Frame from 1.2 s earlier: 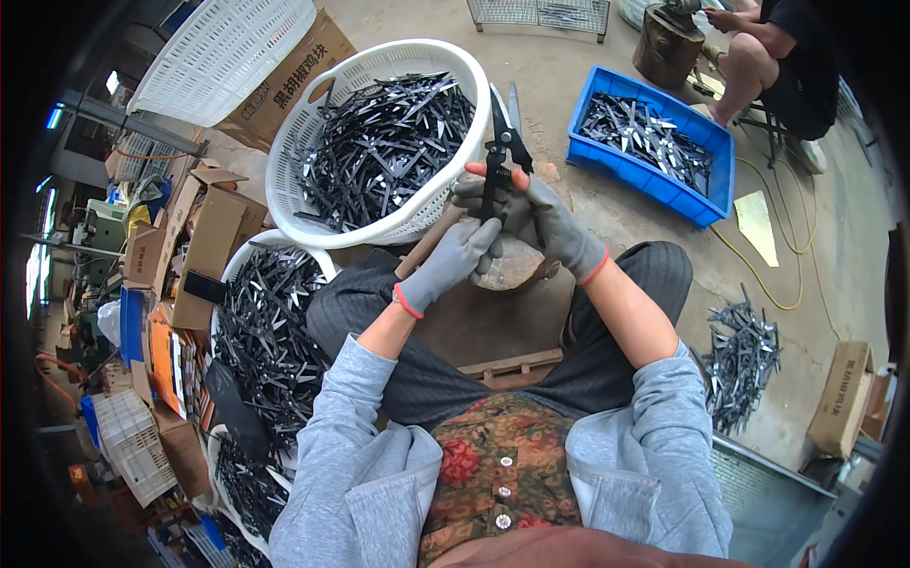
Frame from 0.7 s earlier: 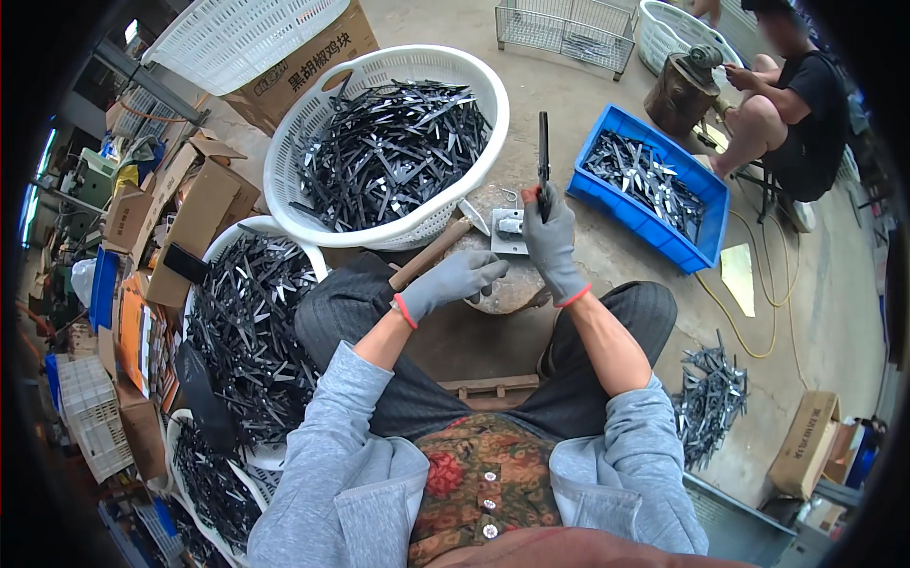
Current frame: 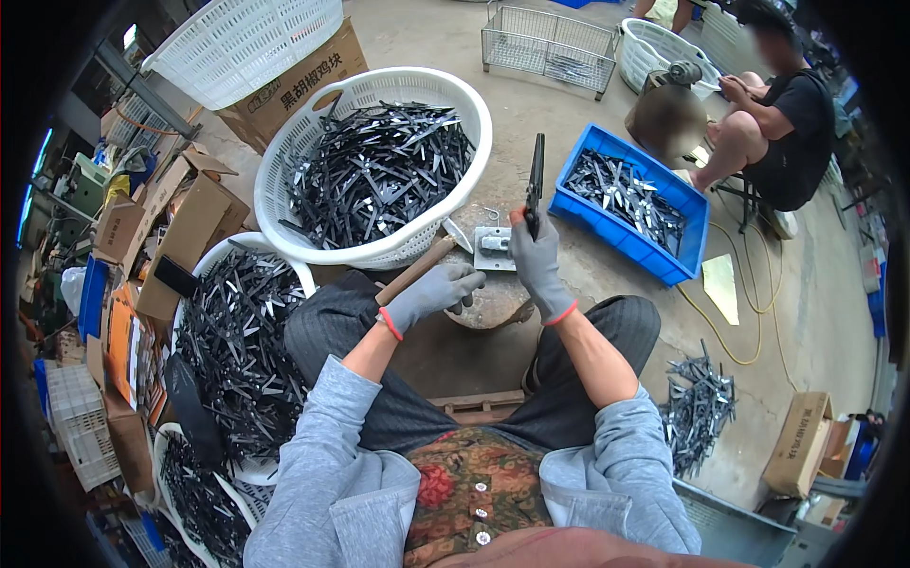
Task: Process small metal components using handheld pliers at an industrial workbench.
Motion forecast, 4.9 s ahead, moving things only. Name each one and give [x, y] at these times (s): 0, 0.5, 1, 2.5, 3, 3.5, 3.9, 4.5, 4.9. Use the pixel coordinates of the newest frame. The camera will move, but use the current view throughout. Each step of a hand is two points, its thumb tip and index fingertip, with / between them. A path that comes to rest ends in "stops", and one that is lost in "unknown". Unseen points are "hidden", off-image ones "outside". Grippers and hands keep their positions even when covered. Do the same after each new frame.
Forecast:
left hand: [480, 278]/[478, 289] [404, 199]/[405, 213] [362, 253]/[356, 237] [358, 205]/[357, 203] [348, 207]/[340, 197] [347, 211]/[345, 203] [319, 193]/[314, 177] [309, 190]/[310, 188] [298, 177]/[305, 172]
right hand: [511, 213]/[511, 218] [583, 151]/[562, 154] [523, 179]/[505, 179] [507, 182]/[488, 183] [500, 186]/[481, 188] stops

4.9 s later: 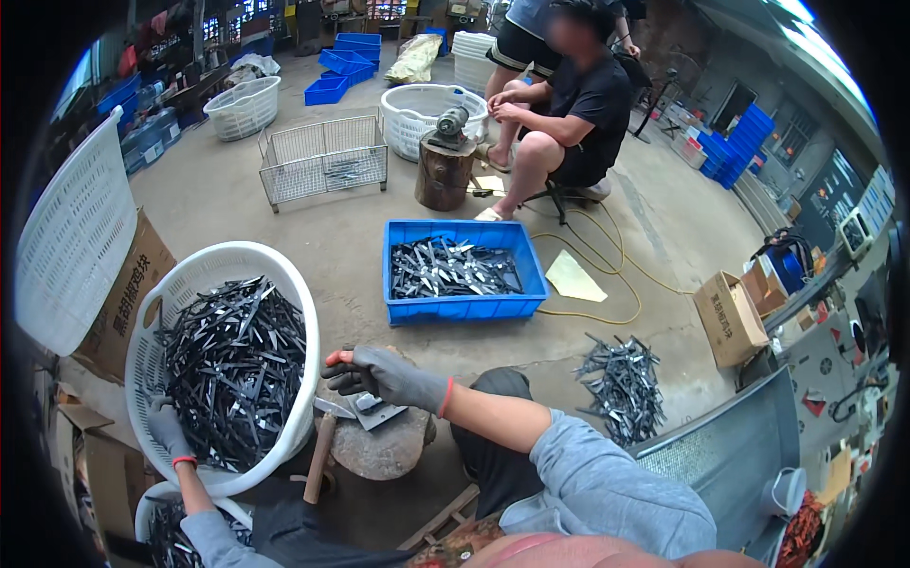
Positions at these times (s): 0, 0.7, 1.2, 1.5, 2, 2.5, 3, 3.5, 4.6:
black metal snips: hidden [328, 356] [336, 360] [340, 395] [346, 424] [331, 362] [338, 339] [363, 331] [368, 290]
left hand: [166, 411]/[169, 402] [331, 410]/[338, 395] [320, 398]/[320, 391] [350, 414]/[361, 414] [324, 414]/[326, 391] [290, 392]/[296, 390] [329, 399]/[346, 420] [363, 379]/[379, 393] [355, 341]/[367, 350]
right hand: [342, 353]/[329, 362] [354, 313]/[324, 315] [347, 313]/[318, 329] [331, 354]/[301, 367] [356, 417]/[351, 443] [340, 382]/[325, 376] [358, 360]/[320, 365] [354, 342]/[354, 358] [368, 295]/[339, 291]

